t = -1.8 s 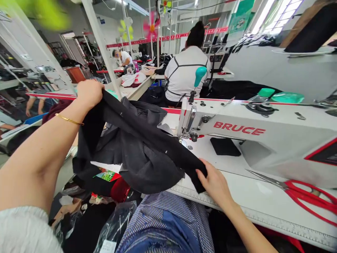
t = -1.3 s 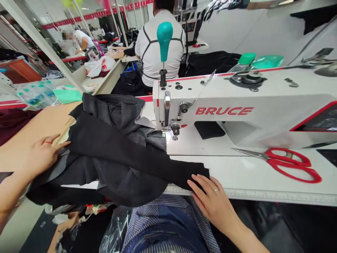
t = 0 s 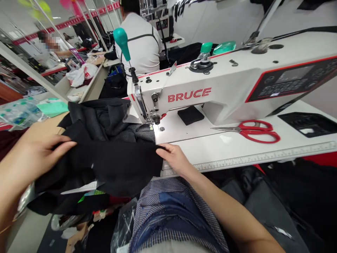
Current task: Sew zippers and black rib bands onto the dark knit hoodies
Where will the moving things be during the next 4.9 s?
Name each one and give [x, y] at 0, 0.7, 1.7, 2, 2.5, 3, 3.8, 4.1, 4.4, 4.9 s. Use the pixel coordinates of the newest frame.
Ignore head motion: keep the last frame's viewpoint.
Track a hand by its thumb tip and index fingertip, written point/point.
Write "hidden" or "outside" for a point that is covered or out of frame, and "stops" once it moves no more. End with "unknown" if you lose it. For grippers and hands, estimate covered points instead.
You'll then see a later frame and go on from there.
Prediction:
black rib band: [105, 160] [113, 168] [113, 170] [114, 170] [120, 159] [113, 150] [122, 161] [118, 150] [118, 157] [126, 154]
dark knit hoodie: [103, 130] [103, 130] [103, 130] [103, 130] [103, 130] [103, 130] [103, 130] [108, 134] [110, 133] [97, 138]
left hand: [75, 147]/[76, 145] [149, 150]/[153, 146] [149, 149]/[150, 148] [152, 145]/[149, 148] [122, 151]/[122, 144] unknown
right hand: [157, 151]/[154, 149] [156, 158]/[156, 156] [156, 150]/[158, 154] [153, 149]/[153, 144] [157, 144]/[156, 146] [151, 147]/[150, 147] [145, 154]/[149, 157] [153, 162]/[147, 161] [148, 161]/[144, 157] [156, 142]/[159, 145]

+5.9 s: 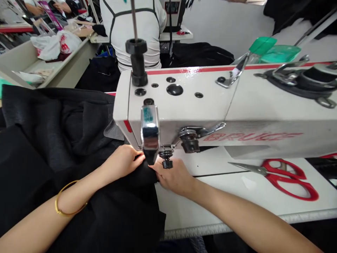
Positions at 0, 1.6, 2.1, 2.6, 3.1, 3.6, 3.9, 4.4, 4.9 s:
black rib band: [116, 193] [117, 193] [116, 191] [119, 188] [121, 182] [106, 216] [104, 208] [108, 202] [106, 209]
dark knit hoodie: [68, 151] [69, 151] [67, 152] [59, 153] [56, 152] [50, 166] [60, 159] [61, 152] [56, 156]
left hand: [143, 155]/[140, 159] [142, 150]/[140, 151] unknown
right hand: [157, 168]/[154, 171] [158, 164]/[156, 169] [156, 158]/[159, 165] [160, 151]/[166, 161] [158, 175]/[161, 186] [154, 217]/[145, 193] [145, 205]/[143, 177] [155, 203]/[145, 198] [153, 192]/[151, 191]

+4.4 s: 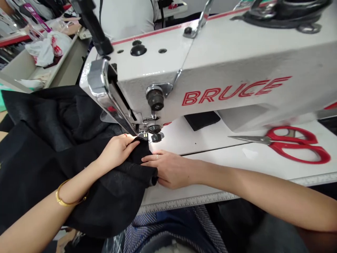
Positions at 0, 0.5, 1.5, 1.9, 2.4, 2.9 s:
black rib band: [111, 179] [110, 185] [104, 166] [105, 167] [107, 166] [114, 175]
left hand: [139, 141]/[133, 149] [143, 151]/[144, 150] [142, 152]/[143, 153] [144, 154]/[141, 156] [144, 154]/[144, 154] [144, 143]/[144, 147]
right hand: [154, 178]/[145, 176] [152, 170]/[151, 170] [155, 161]/[153, 165] [157, 164]/[153, 168] [158, 166]/[153, 169] [158, 158]/[154, 160]

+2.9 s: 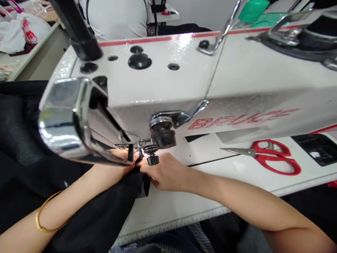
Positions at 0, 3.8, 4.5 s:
black rib band: [97, 200] [44, 165] [44, 167]
dark knit hoodie: [34, 158] [1, 146] [0, 149]
red-handled scissors: [262, 155] [259, 153] [250, 174]
left hand: [136, 157]/[135, 160] [136, 171]/[140, 166] [137, 173]/[139, 167]
right hand: [151, 174]/[146, 176] [280, 169]/[265, 150] [254, 190]/[264, 185]

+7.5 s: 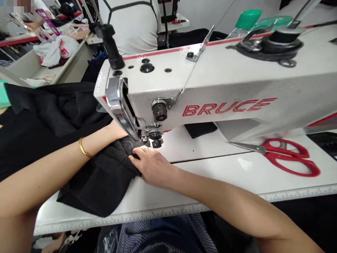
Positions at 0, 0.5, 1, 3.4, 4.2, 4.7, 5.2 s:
black rib band: [72, 156] [79, 174] [79, 185] [92, 190] [105, 185] [107, 183] [54, 198]
dark knit hoodie: [74, 134] [66, 140] [65, 152] [66, 151] [74, 145] [74, 144] [42, 170]
right hand: [140, 165]/[134, 161] [123, 175]/[117, 169] [143, 206]/[126, 202] [146, 169]/[141, 170] [144, 171]/[140, 171] [146, 160]/[144, 164] outside/[105, 241]

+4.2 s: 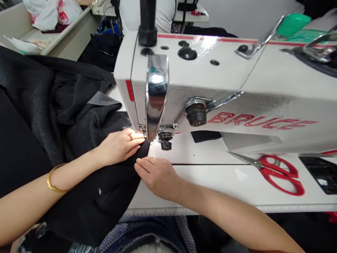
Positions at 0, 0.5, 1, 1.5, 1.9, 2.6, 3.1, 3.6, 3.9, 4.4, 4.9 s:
black rib band: [97, 179] [100, 177] [36, 189] [22, 173] [44, 178] [90, 223] [97, 229] [106, 213] [112, 189] [117, 189] [117, 169]
dark knit hoodie: [66, 130] [67, 129] [23, 155] [13, 171] [25, 187] [37, 176] [43, 173] [35, 165] [42, 150] [63, 137] [65, 129]
left hand: [139, 146]/[143, 140] [140, 138]/[140, 136] [54, 202]/[74, 174] [42, 162]/[57, 153] [32, 185]/[57, 173] [104, 239]/[110, 221] outside/[118, 240] outside/[130, 240] [110, 178]/[134, 177] [111, 174]/[139, 176] [124, 153]/[142, 154]
right hand: [142, 169]/[137, 168] [145, 158]/[142, 161] outside/[92, 238] outside outside/[108, 238] [133, 218]/[132, 219] [122, 227]/[123, 241] [137, 218]/[131, 211] [139, 213]/[131, 208] [139, 203]/[131, 199] [145, 167]/[140, 168]

